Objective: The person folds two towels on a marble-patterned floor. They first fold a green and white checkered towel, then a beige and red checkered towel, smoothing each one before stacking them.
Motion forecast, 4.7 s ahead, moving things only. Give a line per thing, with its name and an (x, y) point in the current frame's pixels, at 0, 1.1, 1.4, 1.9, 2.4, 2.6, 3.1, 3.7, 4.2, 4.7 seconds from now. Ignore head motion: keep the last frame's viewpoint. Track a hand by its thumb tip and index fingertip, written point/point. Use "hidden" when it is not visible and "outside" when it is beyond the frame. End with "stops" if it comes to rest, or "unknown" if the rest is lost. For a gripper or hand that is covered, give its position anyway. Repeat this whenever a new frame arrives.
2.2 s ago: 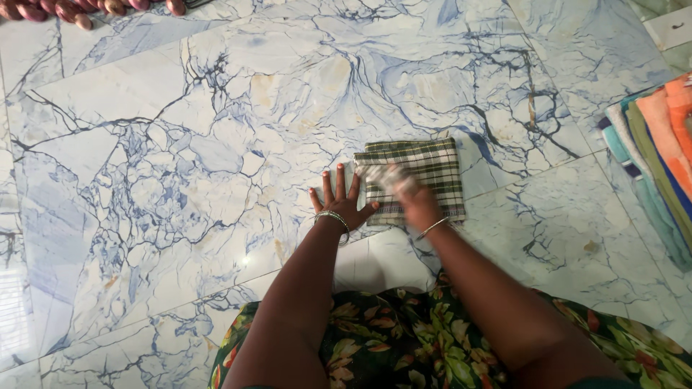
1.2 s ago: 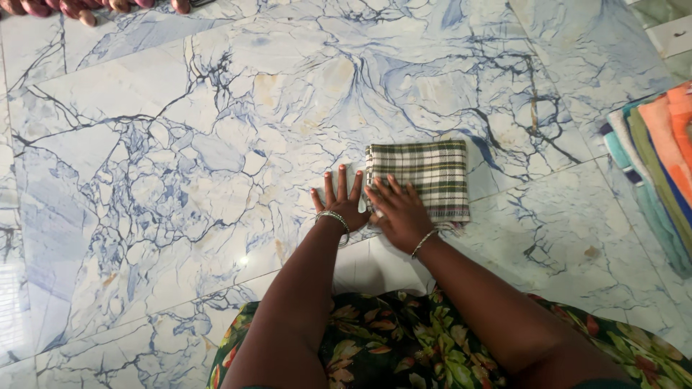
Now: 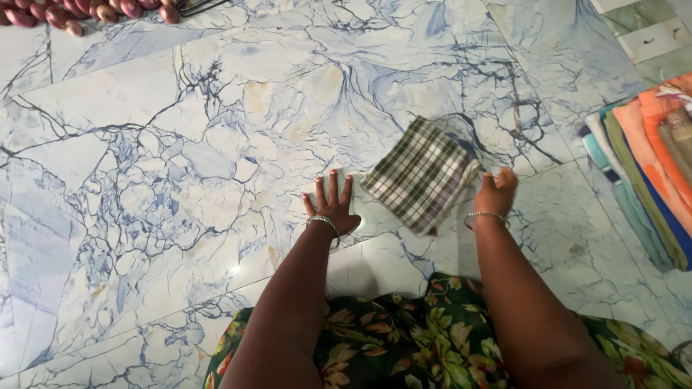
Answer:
green and white checkered towel: (422, 175) (407, 202) (410, 202) (413, 203) (406, 199) (411, 202) (440, 209) (404, 194) (408, 202) (404, 198)
left hand: (358, 221)/(349, 175) (396, 239)/(385, 188) (402, 250)/(373, 188) (391, 238)/(374, 181) (400, 256)/(376, 183) (398, 257)/(376, 184) (414, 251)/(394, 178) (351, 204)/(335, 178) (393, 206)/(392, 180) (404, 224)/(374, 167)
right hand: (482, 161)/(489, 158) (368, 205)/(369, 177) (402, 189)/(405, 163) (380, 207)/(385, 177) (406, 199)/(421, 170) (432, 194)/(459, 176) (449, 186)/(449, 180) (440, 191)/(452, 176) (420, 189)/(421, 170) (413, 192)/(426, 165)

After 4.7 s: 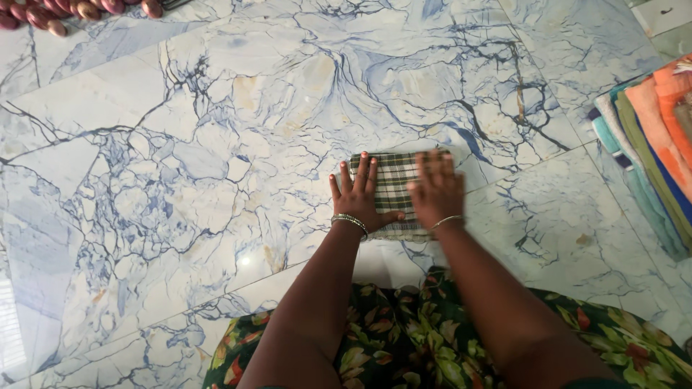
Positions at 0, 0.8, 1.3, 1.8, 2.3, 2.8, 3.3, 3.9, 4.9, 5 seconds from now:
green and white checkered towel: (400, 194) (451, 214) outside outside outside outside outside outside outside hidden
beige and red checkered towel: outside outside outside outside outside outside outside outside (358, 202) (377, 210)
left hand: (404, 219)/(372, 160) (399, 214)/(376, 173) (392, 232)/(375, 184) (387, 229)/(370, 181) (371, 227)/(355, 182) (680, 284)/(688, 250) outside outside (308, 191)/(296, 183) (346, 191)/(332, 179)
right hand: (413, 185)/(425, 156) (460, 191)/(454, 187) outside outside outside outside outside outside (682, 100)/(662, 110) (540, 166)/(534, 168)

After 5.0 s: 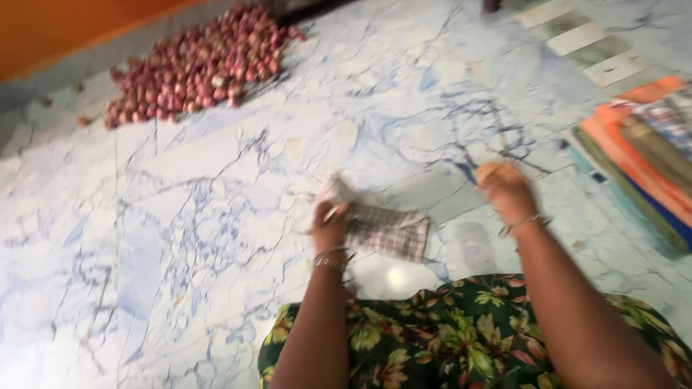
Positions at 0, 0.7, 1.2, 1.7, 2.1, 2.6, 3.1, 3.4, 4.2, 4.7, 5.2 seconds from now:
beige and red checkered towel: (373, 225) (394, 214) (426, 213) (418, 227) (431, 230) (434, 239) (428, 229) (426, 229) (421, 55) (412, 179) (417, 172)
left hand: (346, 204)/(335, 197) (364, 242)/(367, 229) (394, 235)/(392, 223) (360, 213)/(356, 213) (350, 226)/(346, 221) (388, 226)/(389, 207) (396, 221)/(396, 210) (379, 224)/(379, 217) (237, 91)/(226, 66) (316, 251)/(322, 249) (325, 245)/(328, 235)
right hand: (486, 173)/(484, 176) (429, 213)/(424, 208) (406, 222)/(399, 207) (461, 176)/(460, 175) (503, 167)/(505, 164) (407, 225)/(407, 216) (442, 197)/(436, 190) (458, 194)/(453, 189) (609, 124)/(607, 123) (528, 229)/(521, 222) (536, 216)/(531, 207)

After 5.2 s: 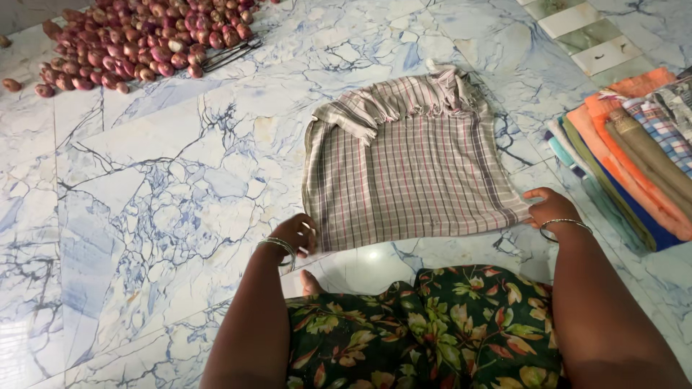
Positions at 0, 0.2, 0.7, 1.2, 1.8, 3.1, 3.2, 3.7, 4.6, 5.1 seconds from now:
beige and red checkered towel: (409, 164) (410, 163) (409, 167) (439, 218) (419, 12) (399, 137) stops
left hand: (310, 242)/(313, 231) (323, 249)/(308, 233) (302, 242)/(300, 236) (243, 191)/(248, 187) (153, 49)/(152, 53) (312, 231)/(299, 204) (337, 215)/(324, 181) (361, 243)/(342, 200) (376, 219)/(365, 188) (345, 207)/(330, 184)
right hand: (530, 213)/(525, 202) (533, 218)/(529, 202) (525, 216)/(525, 209) (650, 150)/(655, 142) (596, 50)/(604, 53) (513, 198)/(540, 178) (477, 185)/(498, 160) (352, 217)/(354, 191) (371, 208)/(369, 186) (462, 184)/(473, 164)

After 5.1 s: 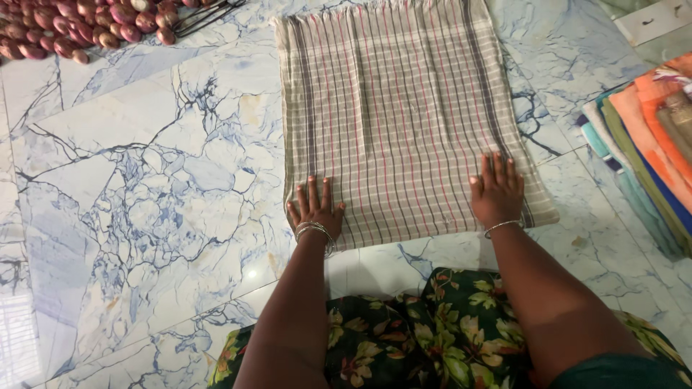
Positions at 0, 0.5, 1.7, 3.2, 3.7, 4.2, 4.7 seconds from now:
beige and red checkered towel: (400, 124) (407, 161) (411, 183) (417, 205) (413, 215) (414, 212) (420, 242)
left hand: (343, 204)/(325, 178) (322, 230)/(315, 214) (351, 254)/(334, 219) (366, 264)/(346, 218) (379, 230)/(363, 188) (368, 225)/(342, 184) (337, 238)/(323, 226)
right hand: (473, 177)/(487, 154) (494, 196)/(506, 193) (505, 199)/(518, 196) (506, 197)/(518, 188) (392, 214)/(385, 194) (475, 185)/(487, 160) (530, 192)/(540, 202)

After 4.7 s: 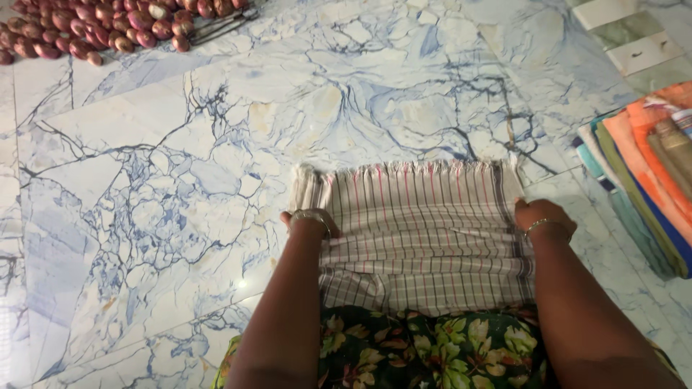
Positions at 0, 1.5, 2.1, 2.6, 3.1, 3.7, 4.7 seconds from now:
beige and red checkered towel: (416, 238) (414, 202) (411, 59) (386, 128) (393, 142) (392, 137) (391, 159)
left hand: (338, 231)/(325, 220) (297, 154)/(291, 133) (275, 150)/(278, 140) (302, 240)/(309, 229) (302, 260)/(308, 240) (282, 184)/(272, 177) (306, 202)/(304, 179)
right hand: (519, 195)/(528, 204) (521, 118)/(527, 104) (575, 95)/(578, 85) (513, 219)/(512, 213) (509, 212)/(534, 192) (544, 171)/(548, 158) (487, 174)/(488, 153)

